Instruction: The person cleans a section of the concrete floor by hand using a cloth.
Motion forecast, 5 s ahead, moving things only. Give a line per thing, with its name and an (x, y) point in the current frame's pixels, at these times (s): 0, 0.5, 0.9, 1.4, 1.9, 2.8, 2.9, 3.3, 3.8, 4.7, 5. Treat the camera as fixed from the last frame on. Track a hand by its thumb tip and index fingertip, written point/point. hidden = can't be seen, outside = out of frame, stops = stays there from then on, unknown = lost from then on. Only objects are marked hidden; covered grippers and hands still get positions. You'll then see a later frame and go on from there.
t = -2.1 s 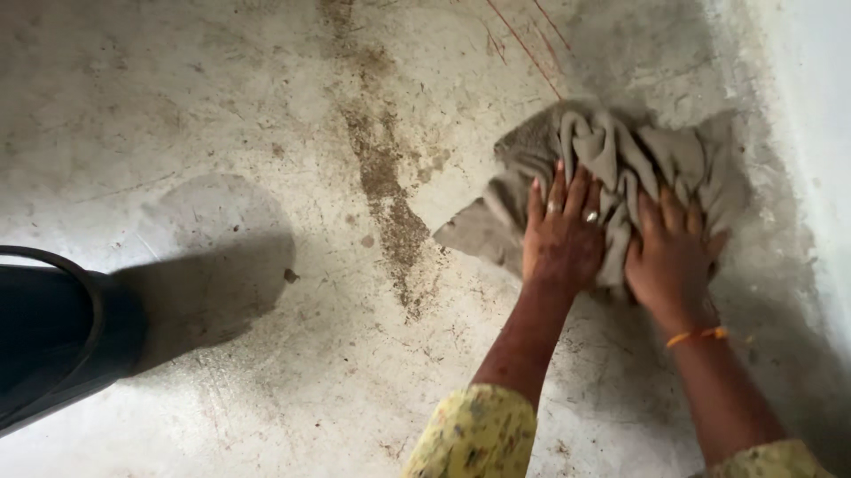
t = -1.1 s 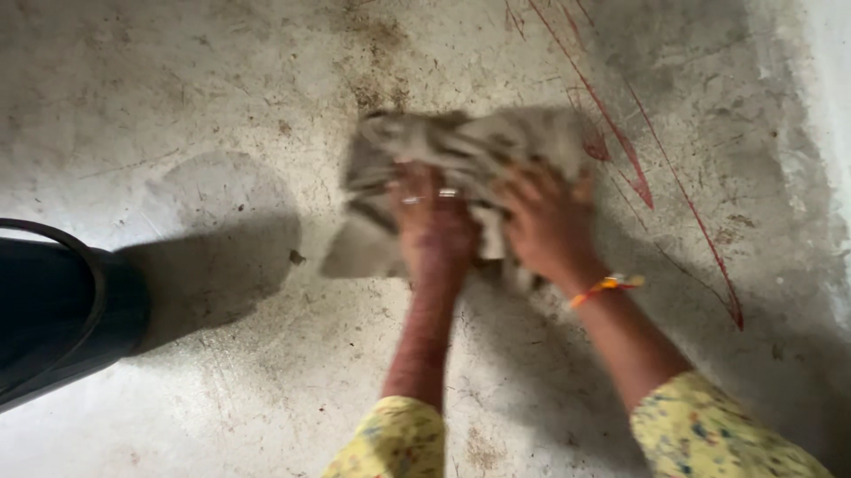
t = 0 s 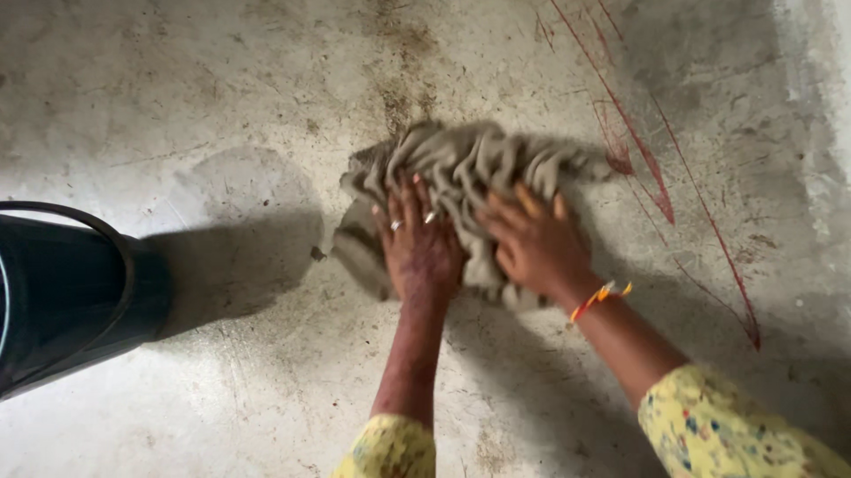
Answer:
grey-brown cleaning cloth: (463, 206) (554, 218) (552, 156) (528, 185) (490, 150) (457, 52) (456, 47) (451, 23) (434, 1) outside outside
left hand: (448, 218)/(428, 183) (548, 255)/(531, 200) (542, 172)/(521, 122) (502, 222)/(484, 170) (476, 173)/(449, 126) (447, 77)/(416, 35) (445, 69)/(414, 27) (436, 38)/outside (421, 24)/outside outside outside
right hand: (499, 245)/(480, 208) (576, 269)/(582, 227) (574, 183)/(581, 137) (540, 234)/(541, 193) (507, 186)/(502, 141) (479, 79)/(468, 35) (478, 73)/(467, 28) (468, 43)/outside (452, 27)/outside outside outside

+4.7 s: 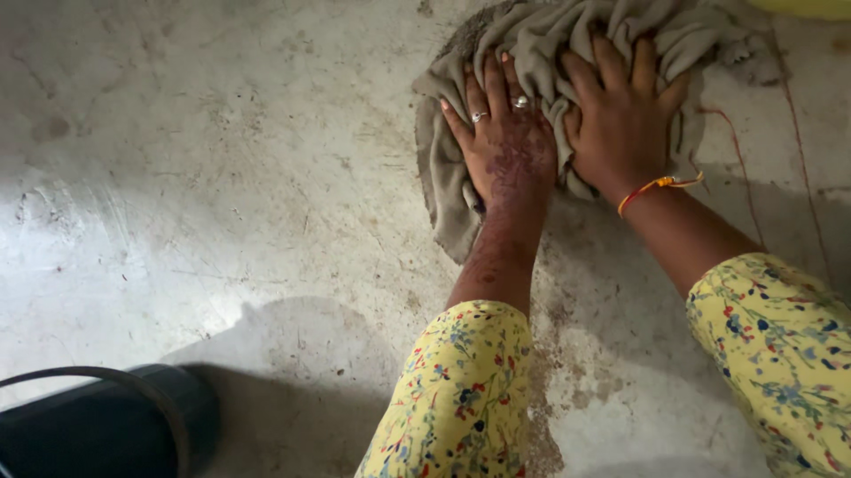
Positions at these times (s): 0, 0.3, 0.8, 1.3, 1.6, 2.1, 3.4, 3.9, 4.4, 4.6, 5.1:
grey-brown cleaning cloth: (558, 96) (561, 70) (563, 34) outside outside outside hidden hidden outside outside (408, 39)
left hand: (532, 108)/(501, 53) (534, 75)/(500, 18) (530, 32)/outside outside outside outside unknown
right hand: (576, 115)/(573, 69) (583, 84)/(588, 29) (583, 46)/outside (574, 2)/outside outside outside unknown

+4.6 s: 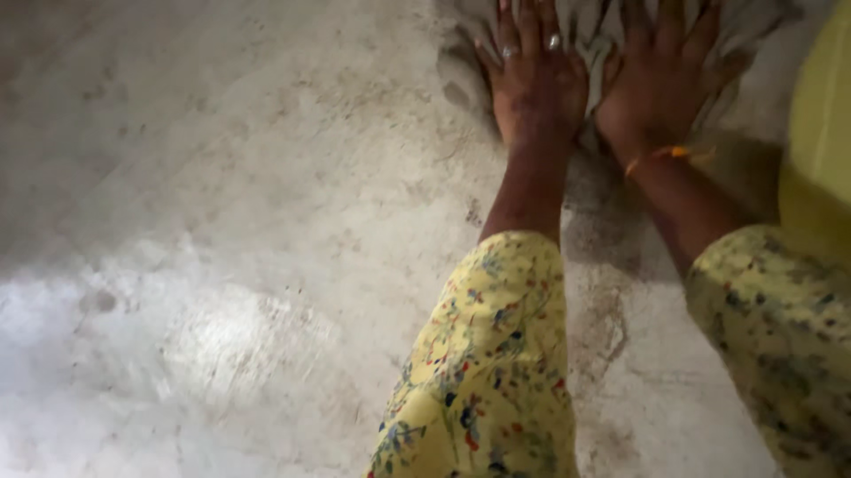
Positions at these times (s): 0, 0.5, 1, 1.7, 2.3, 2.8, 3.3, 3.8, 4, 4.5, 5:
grey-brown cleaning cloth: (596, 50) (457, 242) (386, 272) (304, 147) (243, 55) (254, 81) (265, 107) (269, 226) (268, 312) (226, 322) (143, 258)
left hand: (567, 49)/outside (435, 289)/(399, 240) (371, 304)/(323, 266) (292, 176)/(237, 133) (230, 81)/(169, 45) unknown
right hand: (616, 58)/(635, 1) (472, 288)/(467, 234) (402, 298)/(390, 247) (325, 157)/(304, 107) (280, 60)/(256, 18) unknown

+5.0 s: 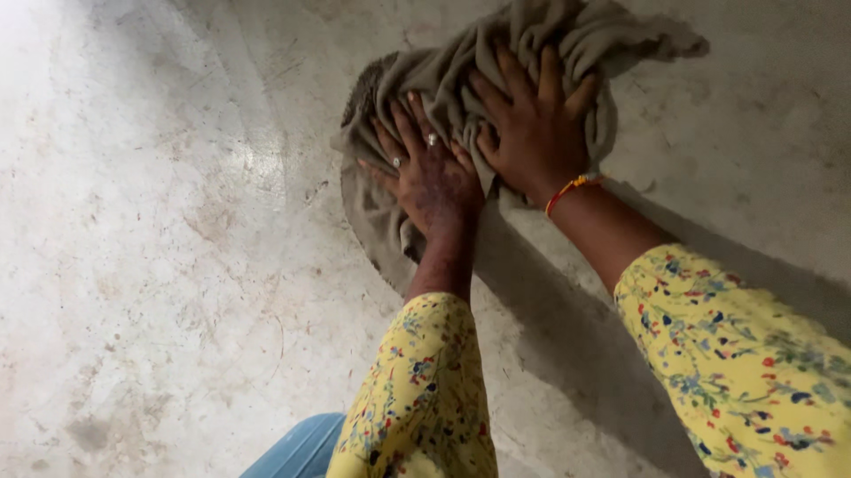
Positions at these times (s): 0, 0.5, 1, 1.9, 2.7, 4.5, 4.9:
grey-brown cleaning cloth: (465, 119) (432, 20) (371, 109) (635, 300) (777, 167) (815, 130) (825, 239)
left hand: (457, 140)/(410, 91) (420, 33)/outside (432, 50)/(419, 36) (605, 330)/(577, 282) (740, 173)/(733, 106) (797, 109)/(777, 68) (771, 260)/(769, 199)
right hand: (481, 131)/(477, 75) (449, 10)/outside (485, 40)/(507, 63) (651, 337)/(664, 290) (795, 211)/(832, 153) outside (814, 273)/outside

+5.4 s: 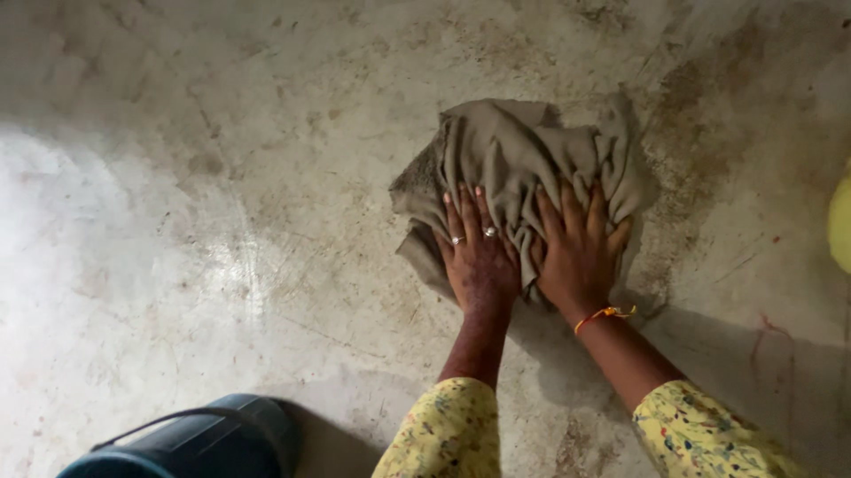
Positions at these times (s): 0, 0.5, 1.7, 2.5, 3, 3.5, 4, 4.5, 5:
grey-brown cleaning cloth: (521, 193) (517, 122) outside outside (528, 20) (578, 93) (647, 238) (658, 296) (653, 291)
left hand: (504, 233)/(475, 183) (500, 142)/(478, 89) outside unknown
right hand: (541, 239)/(544, 189) (535, 155)/(537, 101) outside unknown

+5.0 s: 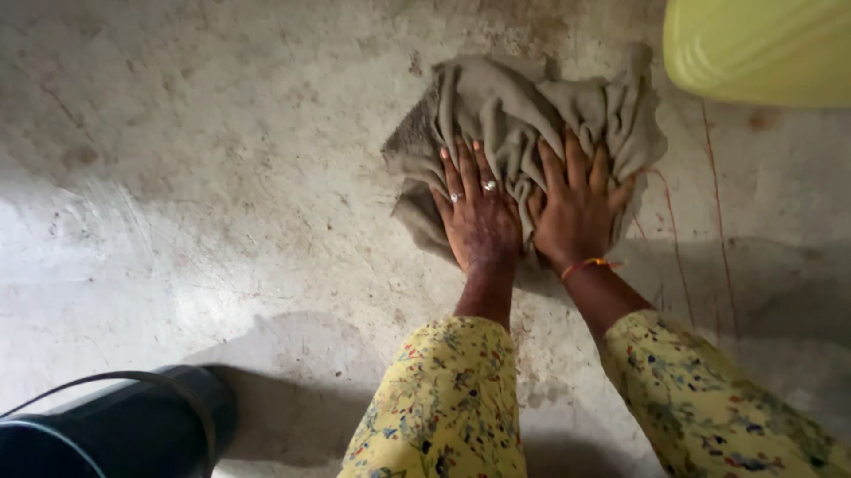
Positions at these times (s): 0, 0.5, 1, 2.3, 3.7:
grey-brown cleaning cloth: (521, 153) (526, 155) (528, 194) (534, 314) (692, 460)
left hand: (504, 191)/(474, 142) (502, 187)/(474, 142) (503, 191)/(485, 162) (515, 329)/(505, 291) outside/(708, 451)
right hand: (538, 195)/(546, 144) (539, 189)/(549, 142) (552, 193)/(554, 175) (548, 346)/(562, 316) outside

